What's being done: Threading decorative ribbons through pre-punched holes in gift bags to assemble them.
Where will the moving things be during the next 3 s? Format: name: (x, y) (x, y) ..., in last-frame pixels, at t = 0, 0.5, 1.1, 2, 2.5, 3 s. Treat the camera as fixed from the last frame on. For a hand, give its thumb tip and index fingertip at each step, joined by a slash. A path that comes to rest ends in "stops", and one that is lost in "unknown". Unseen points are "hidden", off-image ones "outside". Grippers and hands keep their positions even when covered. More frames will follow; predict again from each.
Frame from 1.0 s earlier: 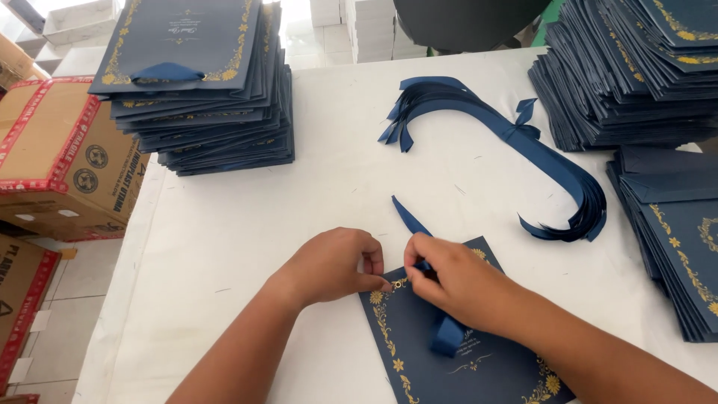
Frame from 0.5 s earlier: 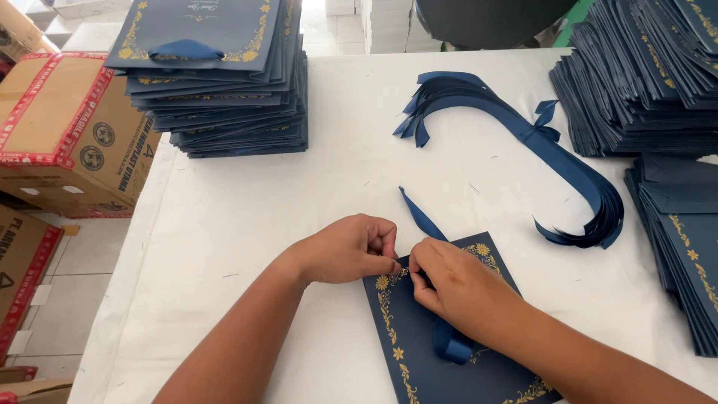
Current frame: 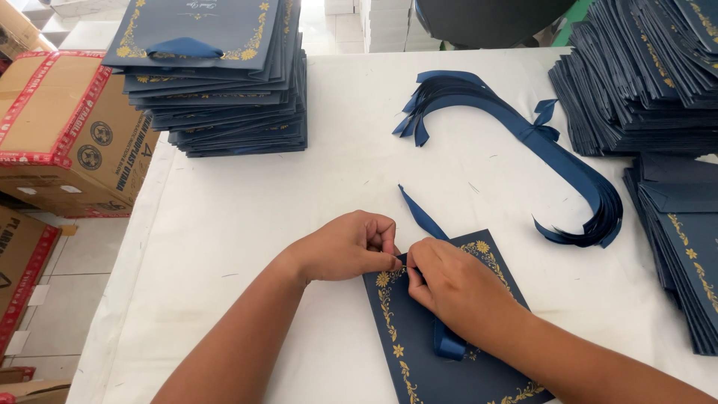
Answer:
navy gift bag with gold floral border: (451, 332) (451, 333) (455, 327) (458, 333) (461, 342) (432, 346)
single blue satin ribbon: (449, 339) (450, 342) (456, 358) (427, 301) (433, 308) (421, 297)
left hand: (398, 264)/(381, 262) (396, 257)/(381, 260) (386, 265)/(419, 246) (344, 184)/(338, 165) (381, 243)/(365, 250) (360, 226)/(357, 237)
right hand: (413, 268)/(419, 276) (409, 271)/(415, 277) (414, 276)/(420, 287) (434, 227)/(426, 216) (434, 241)/(444, 248) (446, 230)/(455, 236)

